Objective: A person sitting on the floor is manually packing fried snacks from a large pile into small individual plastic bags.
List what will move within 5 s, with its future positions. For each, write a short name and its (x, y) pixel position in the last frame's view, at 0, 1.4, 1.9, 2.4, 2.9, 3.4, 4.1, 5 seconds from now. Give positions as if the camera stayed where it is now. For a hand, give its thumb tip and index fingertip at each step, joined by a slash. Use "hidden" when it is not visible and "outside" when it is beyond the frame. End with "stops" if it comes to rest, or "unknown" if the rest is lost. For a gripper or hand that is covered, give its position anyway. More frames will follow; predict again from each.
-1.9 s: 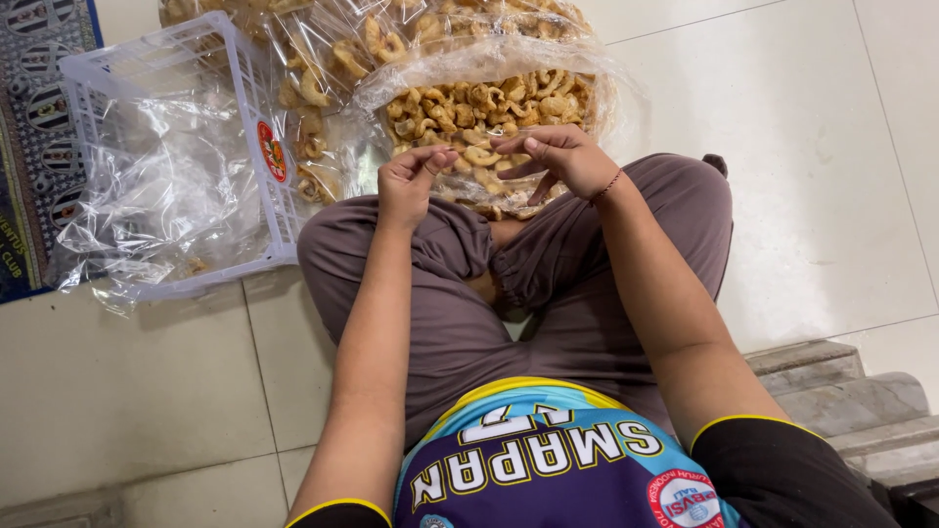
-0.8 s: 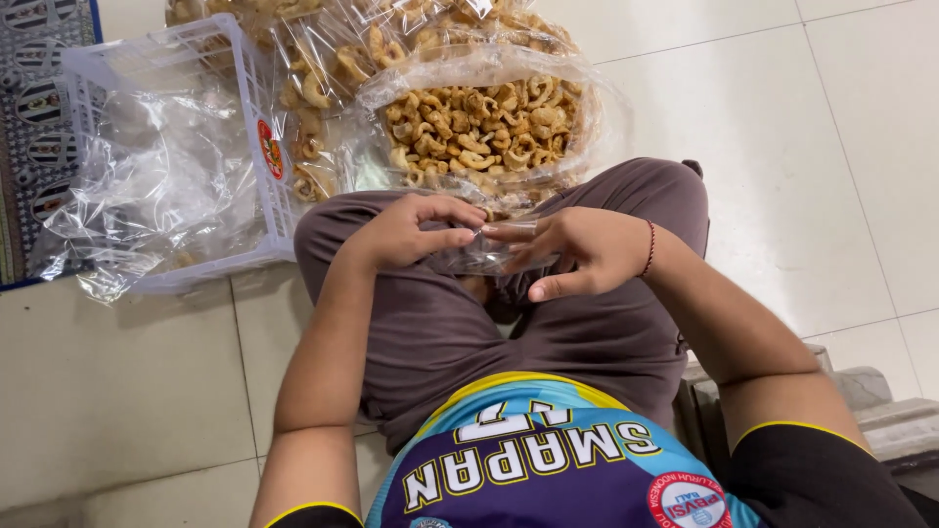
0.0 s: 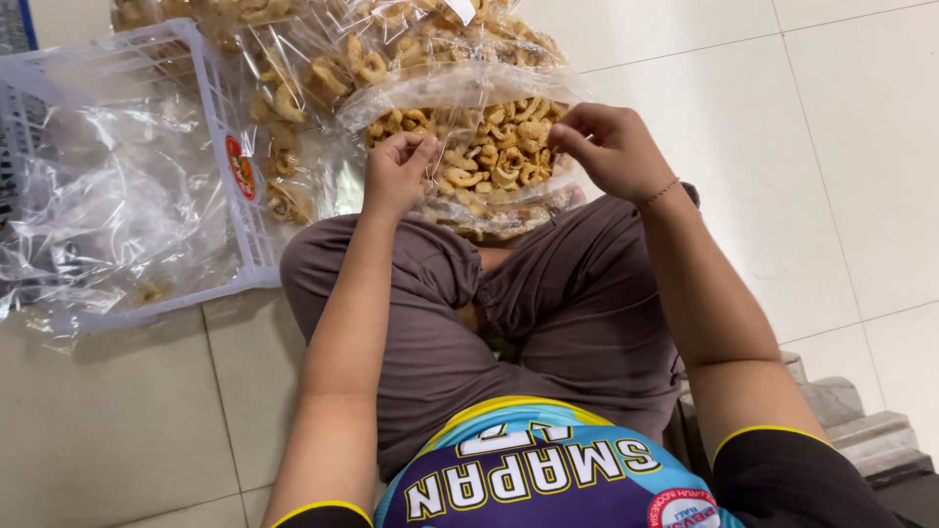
small clear plastic bag: (477, 155) (462, 158) (463, 160) (453, 165) (449, 172) (448, 186) (444, 161) (451, 165)
pale curled fried snack piece: hidden hidden (523, 100) (458, 140) (455, 163) (442, 183) (432, 171) (437, 179)
golden curled fried snack piece: hidden hidden hidden hidden hidden hidden (555, 105) (474, 127)
left hand: (435, 145)/(437, 148) (437, 180)/(432, 171) (439, 179)/(434, 171) (439, 172)/(438, 170) (435, 164)/(441, 158) (459, 195)/(452, 160) (450, 180)/(437, 146) (453, 191)/(443, 157)
right hand: (552, 131)/(560, 143) (544, 139)/(542, 123) (521, 110)/(524, 84) (471, 143)/(463, 119) (477, 166)/(465, 143) (470, 185)/(464, 171) (548, 142)/(551, 128) (474, 132)/(479, 111)

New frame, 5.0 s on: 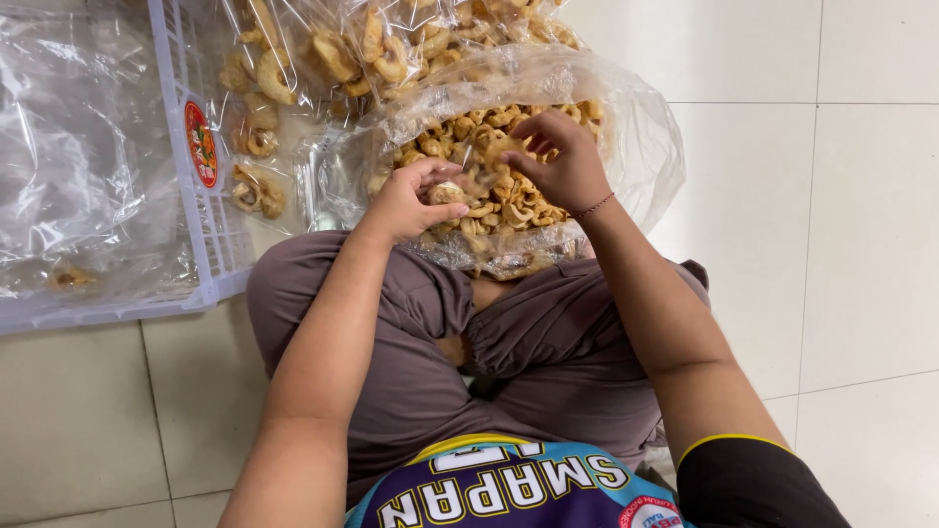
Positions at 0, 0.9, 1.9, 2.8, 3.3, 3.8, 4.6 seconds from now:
small clear plastic bag: (464, 182) (437, 190) outside hidden hidden hidden hidden
small clear plastic bag: hidden hidden hidden hidden (287, 158) (305, 140) (438, 198)
golden curled fried snack piece: (502, 151) (460, 181) hidden hidden hidden hidden hidden
left hand: (463, 212)/(455, 169) (461, 200)/(460, 179) outside (290, 176)/(253, 151) (251, 150)/(251, 150) (302, 133)/(292, 130) (447, 190)/(416, 164)
right hand: (501, 157)/(511, 135) (485, 173)/(469, 166) (506, 171)/(497, 152) (485, 190)/(485, 169) (485, 192)/(484, 172) (473, 204)/(468, 177) (473, 204)/(469, 181)

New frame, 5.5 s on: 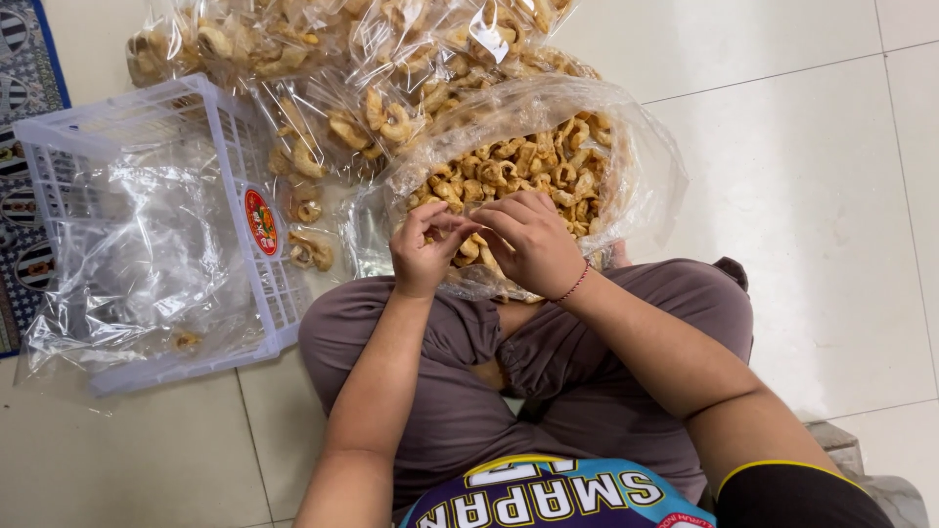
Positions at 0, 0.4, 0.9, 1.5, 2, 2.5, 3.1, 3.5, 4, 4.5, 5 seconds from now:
small clear plastic bag: (467, 232) (469, 229) (467, 230) (473, 232) (487, 222) (490, 224) (492, 222) (495, 223) (493, 253) (463, 192) (461, 193)
left hand: (474, 222)/(447, 205) (475, 225)/(443, 199) (483, 231)/(455, 202) (487, 230)/(468, 206) (478, 222)/(469, 216) (478, 224)/(472, 218) (477, 226)/(468, 209) (473, 221)/(461, 208) (485, 236)/(491, 233) (436, 196)/(445, 194) (427, 196)/(437, 191)
right hand: (478, 226)/(471, 219) (480, 226)/(476, 210) (474, 234)/(475, 212) (480, 239)/(489, 227) (510, 204)/(520, 201) (509, 224)/(507, 207) (509, 198)/(505, 191) (522, 207)/(516, 207) (517, 244)/(502, 247) (549, 159)/(546, 146) (515, 227)/(522, 197)

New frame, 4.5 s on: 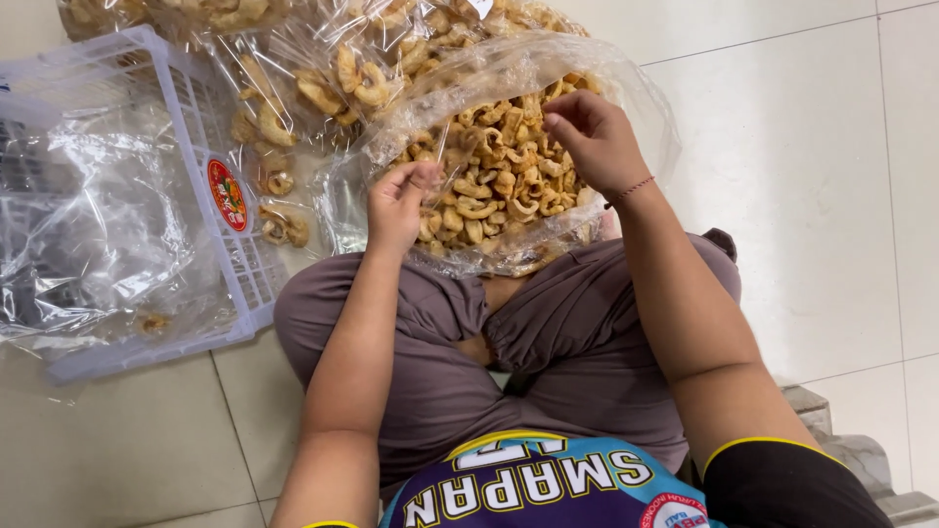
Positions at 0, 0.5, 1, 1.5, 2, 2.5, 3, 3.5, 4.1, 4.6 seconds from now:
small clear plastic bag: (455, 164) (452, 166) (457, 163) (473, 167) (481, 170) (479, 163) (478, 168) (478, 173) (467, 181) (465, 191)
golden curled fried snack piece: hidden hidden hidden (513, 106) (494, 145) (500, 142) (495, 146) (490, 155) (480, 173) (471, 180)
left hand: (426, 168)/(435, 166) (417, 167)/(427, 163) (435, 171)/(443, 166) (452, 182)/(458, 172) (455, 182)/(460, 175) (437, 171)/(449, 168) (446, 177)/(454, 172) (446, 176)/(457, 178) (405, 166)/(459, 154) (467, 194)/(461, 179)
right hand: (546, 129)/(543, 115) (507, 202)/(514, 170) (489, 171)/(477, 142) (524, 113)/(521, 94) (505, 142)/(502, 128) (515, 126)/(515, 123) (502, 138)/(506, 123) (496, 147)/(501, 132) (491, 166)/(493, 162) (471, 186)/(468, 179)

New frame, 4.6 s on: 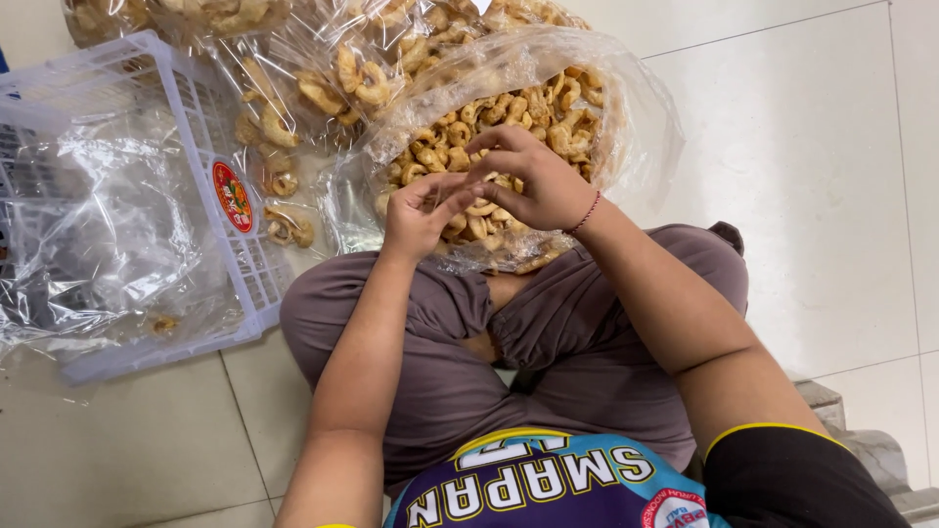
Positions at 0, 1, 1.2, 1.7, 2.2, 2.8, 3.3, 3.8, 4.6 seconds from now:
small clear plastic bag: (467, 194) (469, 180) (470, 181) (461, 183) (462, 208) (422, 178) (341, 44) hidden hidden
golden curled fried snack piece: (473, 183) (457, 194) (459, 196) (452, 192) (441, 190) (424, 186) hidden hidden hidden
pale curled fried snack piece: hidden (522, 121) (496, 155) (464, 172) (461, 202) (415, 162) hidden hidden hidden
left hand: (469, 197)/(463, 182) (472, 209)/(449, 161) (477, 211)/(456, 165) (478, 210)/(451, 164) (486, 205)/(478, 185) (399, 133)/(403, 131) (328, 40)/(314, 39) (347, 201)/(325, 182) (325, 187)/(322, 187)
right hand: (473, 189)/(470, 182) (528, 130)/(515, 107) (507, 158)/(503, 130) (481, 167)/(479, 145) (489, 209)/(480, 196) (515, 145)/(509, 134) (515, 149)/(511, 140) (508, 157)/(504, 144) (513, 154)/(512, 142)

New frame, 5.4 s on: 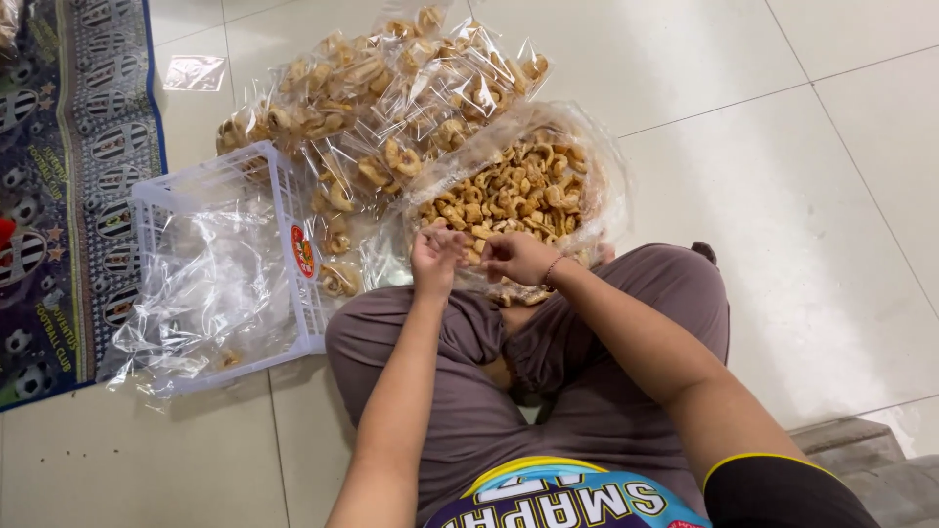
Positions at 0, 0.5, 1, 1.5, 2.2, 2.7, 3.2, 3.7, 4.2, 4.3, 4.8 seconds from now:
small clear plastic bag: (461, 255) (466, 250) (470, 267) (474, 269) (477, 269) (507, 231) (504, 226) (507, 233) (501, 235) stops
left hand: (458, 234)/(442, 231) (444, 232)/(427, 232) (482, 253)/(467, 248) (482, 256)/(472, 253) (492, 264)/(481, 255) (478, 245)/(474, 242) (477, 243)/(473, 240) (478, 246)/(473, 242) (471, 238)/(470, 239) (469, 238)/(469, 239) (478, 241)/(477, 242)
right hand: (484, 269)/(483, 267) (491, 247)/(495, 244) (483, 273)/(469, 264) (484, 274)/(473, 265) (484, 271)/(482, 268) (539, 200)/(535, 211) (526, 225)/(530, 218) (528, 235)/(533, 218) (539, 218)/(544, 216) (534, 224)/(537, 219) (534, 228)/(528, 217)

